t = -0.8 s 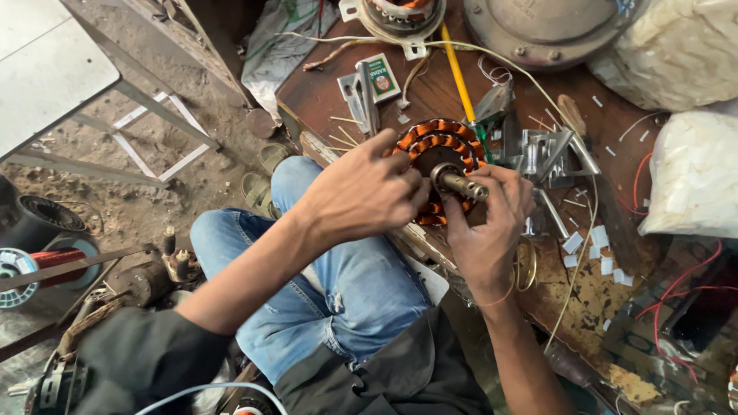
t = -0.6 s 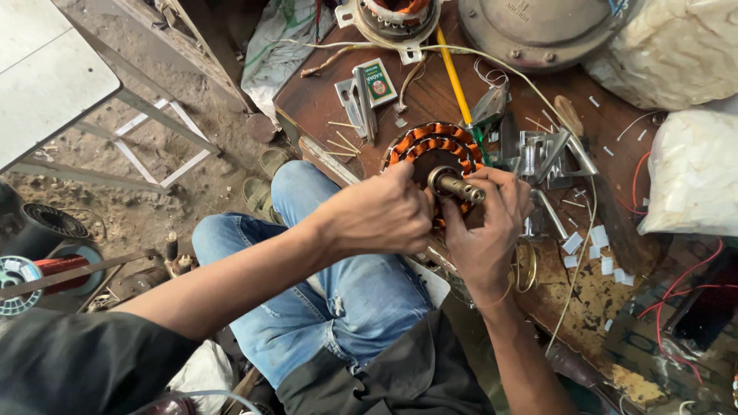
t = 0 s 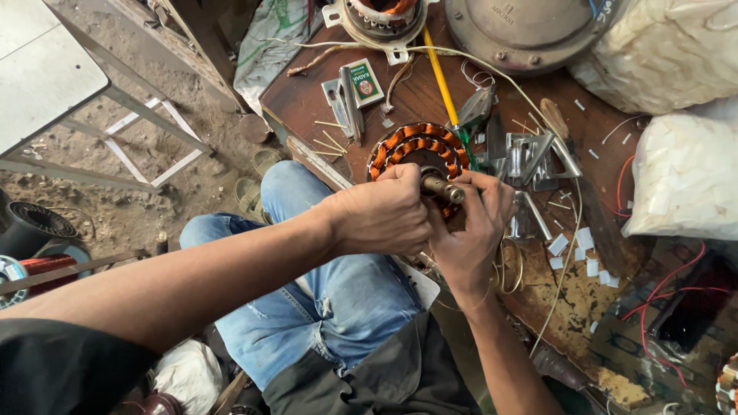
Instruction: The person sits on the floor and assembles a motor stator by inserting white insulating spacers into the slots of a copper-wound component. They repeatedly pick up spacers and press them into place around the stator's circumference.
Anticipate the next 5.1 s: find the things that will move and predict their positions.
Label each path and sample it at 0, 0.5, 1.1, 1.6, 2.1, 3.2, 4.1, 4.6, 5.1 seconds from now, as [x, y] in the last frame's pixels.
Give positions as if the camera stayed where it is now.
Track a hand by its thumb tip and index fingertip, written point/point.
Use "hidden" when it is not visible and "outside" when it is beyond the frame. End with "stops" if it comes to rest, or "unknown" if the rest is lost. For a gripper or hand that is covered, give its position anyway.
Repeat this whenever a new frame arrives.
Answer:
large brass-handled scissors: [505, 236] [505, 236] [505, 236] [505, 236] [505, 236] [541, 257] [523, 228] [512, 216] [512, 219]
left hand: [400, 216]/[371, 212] [376, 202]/[362, 191] [374, 211]/[372, 184] [375, 246]/[354, 207] [321, 287]/[317, 269] [384, 275]/[380, 255] [368, 280]/[365, 261] [372, 285]/[368, 268] [389, 212]/[381, 188]
right hand: [425, 200]/[444, 189] [433, 196]/[442, 187] [437, 207]/[448, 193] [572, 207]/[577, 194] [519, 269]/[529, 253] [568, 298]/[600, 275] [562, 273]/[595, 229] [551, 258]/[586, 215] [546, 263]/[575, 219]

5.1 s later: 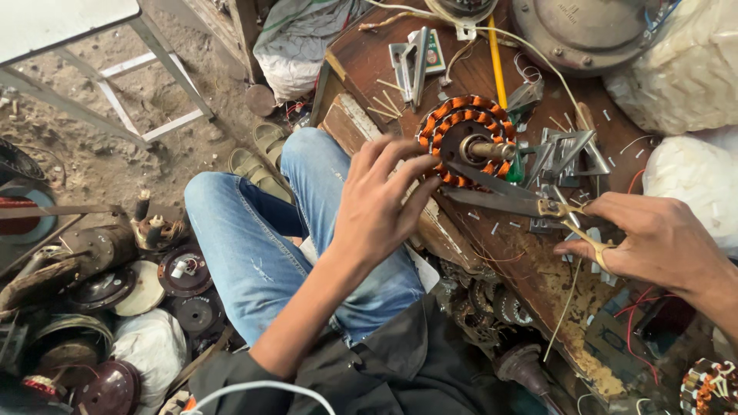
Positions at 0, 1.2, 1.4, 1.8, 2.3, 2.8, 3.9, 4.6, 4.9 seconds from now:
large brass-handled scissors: [544, 206] [602, 284] [532, 308] [535, 261] stops
thin copper wire strands: hidden hidden hidden hidden hidden hidden [429, 244] [454, 278] [445, 255]
left hand: [434, 183]/[432, 157] [474, 207]/[468, 194] [479, 211]/[474, 198] [468, 199]/[462, 193] [457, 204]/[454, 195] [456, 210]/[455, 204] [427, 189]/[417, 182] [468, 340]/[468, 332] [427, 358]/[424, 350]
right hand: [560, 256]/[590, 219] [576, 325]/[607, 318] [522, 341]/[537, 337] [526, 303]/[552, 288] [475, 211]/[480, 175] [480, 216]/[479, 170] [482, 194]/[493, 186] [445, 232]/[449, 211] [438, 292]/[443, 276]

